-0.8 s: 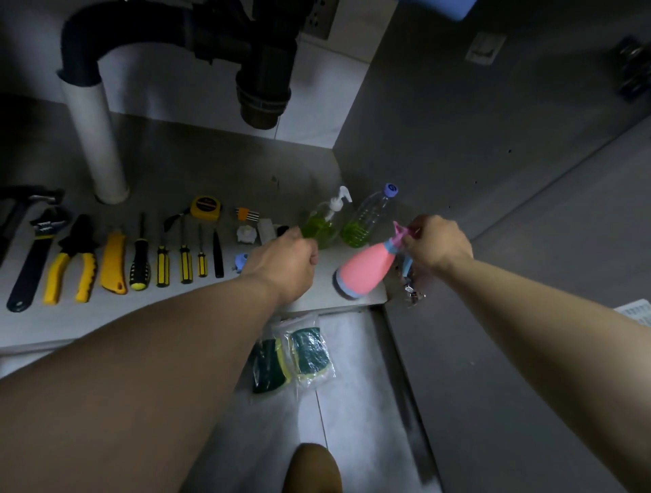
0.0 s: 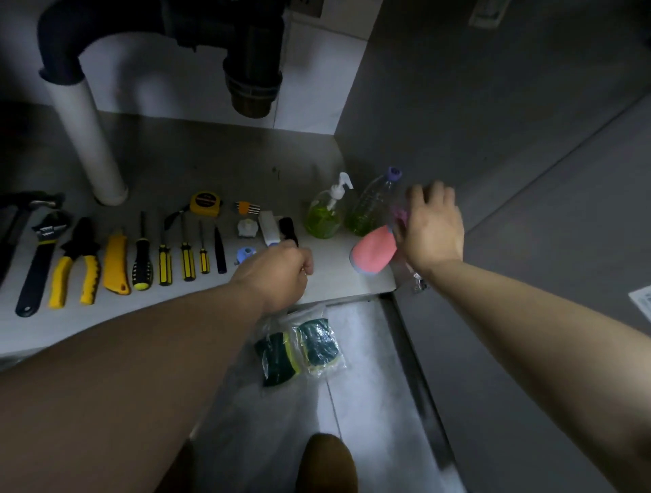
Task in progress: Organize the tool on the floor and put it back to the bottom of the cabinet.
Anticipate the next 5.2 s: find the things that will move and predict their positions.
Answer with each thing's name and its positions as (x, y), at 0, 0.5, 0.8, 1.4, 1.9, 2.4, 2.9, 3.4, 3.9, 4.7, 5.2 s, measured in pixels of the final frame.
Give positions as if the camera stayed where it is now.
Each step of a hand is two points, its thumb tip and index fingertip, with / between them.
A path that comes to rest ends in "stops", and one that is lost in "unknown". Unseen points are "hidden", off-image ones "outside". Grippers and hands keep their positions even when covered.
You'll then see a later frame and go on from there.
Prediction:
bagged green and yellow sponges: (299, 350) (298, 349) (296, 363) (395, 264) hidden hidden hidden hidden (523, 306) hidden (438, 285)
left hand: (298, 269)/(310, 272) (275, 353)/(255, 342) (285, 361)/(271, 350) (406, 254)/(352, 231) (464, 245)/(251, 21) (528, 204)/(421, 94) (541, 202)/(399, 138) (515, 105)/(388, 111) (518, 37)/(398, 109) unknown
right hand: (398, 218)/(415, 205) (319, 343)/(336, 335) (300, 378)/(298, 372) (407, 280)/(412, 223) unknown

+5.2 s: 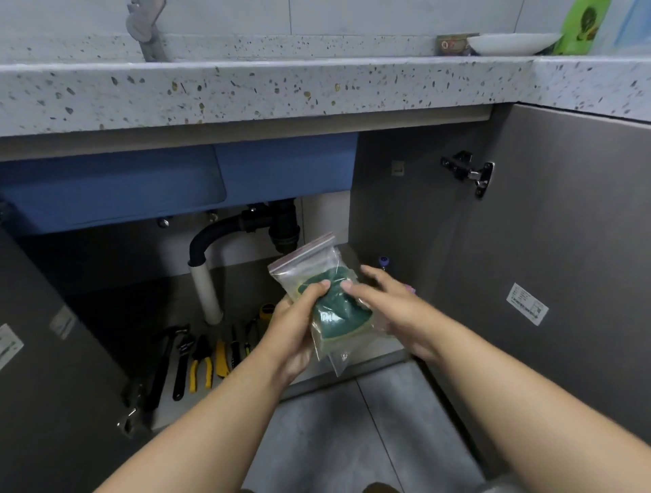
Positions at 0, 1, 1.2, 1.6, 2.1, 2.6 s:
bagged green and yellow sponges: (332, 304) (368, 325) (363, 321) (361, 320) stops
left hand: (330, 285)/(336, 278) (365, 304)/(355, 312) (351, 296)/(337, 296) (359, 307)/(352, 305) (361, 304)/(345, 296) (350, 312)/(344, 305)
right hand: (337, 289)/(356, 263) (371, 330)/(375, 330) (369, 324)/(378, 339) (364, 322)/(382, 335) (365, 316)/(373, 327) (376, 334)/(381, 348)

